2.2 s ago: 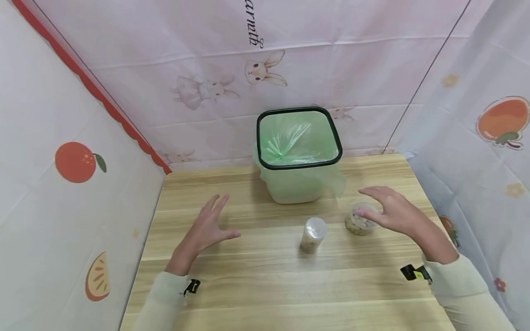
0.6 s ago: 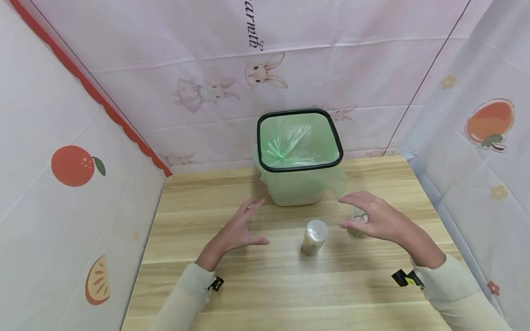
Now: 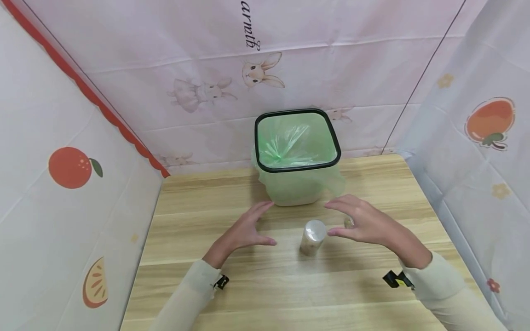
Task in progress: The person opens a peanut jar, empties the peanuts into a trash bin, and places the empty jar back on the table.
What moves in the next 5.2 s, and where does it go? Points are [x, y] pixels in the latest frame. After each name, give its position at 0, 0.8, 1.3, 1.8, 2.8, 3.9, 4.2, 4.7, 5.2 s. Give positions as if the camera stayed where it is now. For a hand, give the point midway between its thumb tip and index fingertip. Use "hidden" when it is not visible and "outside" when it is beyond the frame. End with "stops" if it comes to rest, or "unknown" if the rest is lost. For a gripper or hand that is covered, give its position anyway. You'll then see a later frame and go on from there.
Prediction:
clear plastic peanut jar: [311, 240] [311, 240] [311, 240] [311, 240] [310, 240] [306, 237] [302, 235] [297, 229] [294, 228]
left hand: [272, 222] [286, 227] [295, 229] [304, 232] [313, 234] [310, 236] [307, 235] [301, 231] [298, 227]
right hand: [324, 219] [315, 225] [310, 229] [305, 231] [303, 236] [303, 232] [304, 230] [302, 223] [300, 220]

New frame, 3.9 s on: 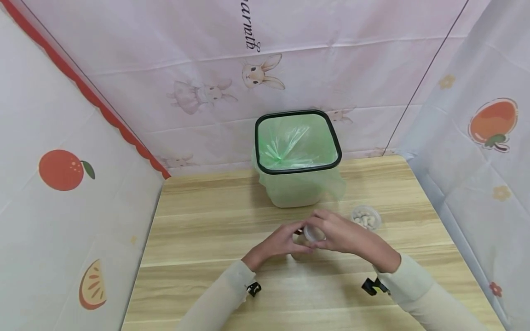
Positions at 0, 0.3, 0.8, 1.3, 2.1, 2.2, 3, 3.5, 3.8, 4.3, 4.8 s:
clear plastic peanut jar: [306, 239] [303, 237] [298, 231] [294, 229] [288, 232] [288, 232] [284, 233] stops
translucent round jar lid: [315, 232] [314, 230] [313, 224] [312, 222] [308, 227] [307, 227] [303, 230] stops
left hand: [310, 237] [307, 237] [301, 233] [298, 228] [294, 232] [293, 232] [290, 231] stops
right hand: [304, 234] [304, 232] [303, 225] [301, 222] [297, 228] [295, 229] [293, 230] [292, 224] [293, 224] stops

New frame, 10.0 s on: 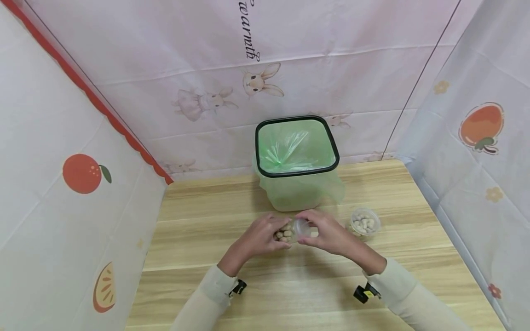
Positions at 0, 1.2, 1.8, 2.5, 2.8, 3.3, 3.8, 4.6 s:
clear plastic peanut jar: [283, 234] [284, 231] [283, 231] [284, 232] [282, 231] [279, 228] [275, 224] [270, 219]
translucent round jar lid: [302, 228] [303, 223] [305, 225] [304, 226] [306, 224] [310, 220] [319, 226] [328, 241]
left hand: [287, 233] [288, 230] [287, 230] [287, 232] [286, 231] [283, 229] [278, 224] [274, 218]
right hand: [293, 229] [292, 222] [293, 225] [294, 230] [295, 226] [299, 221] [308, 224] [320, 238]

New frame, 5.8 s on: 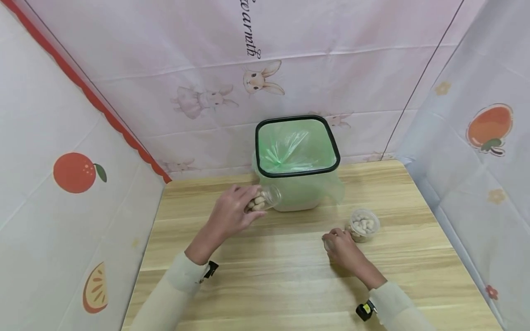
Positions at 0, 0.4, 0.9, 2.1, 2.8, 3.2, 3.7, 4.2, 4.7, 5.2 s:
clear plastic peanut jar: [257, 201] [251, 190] [245, 178] [236, 161] [235, 157] [234, 156] [234, 153] stops
left hand: [260, 201] [255, 191] [251, 179] [248, 158] [248, 154] [248, 153] [249, 149] stops

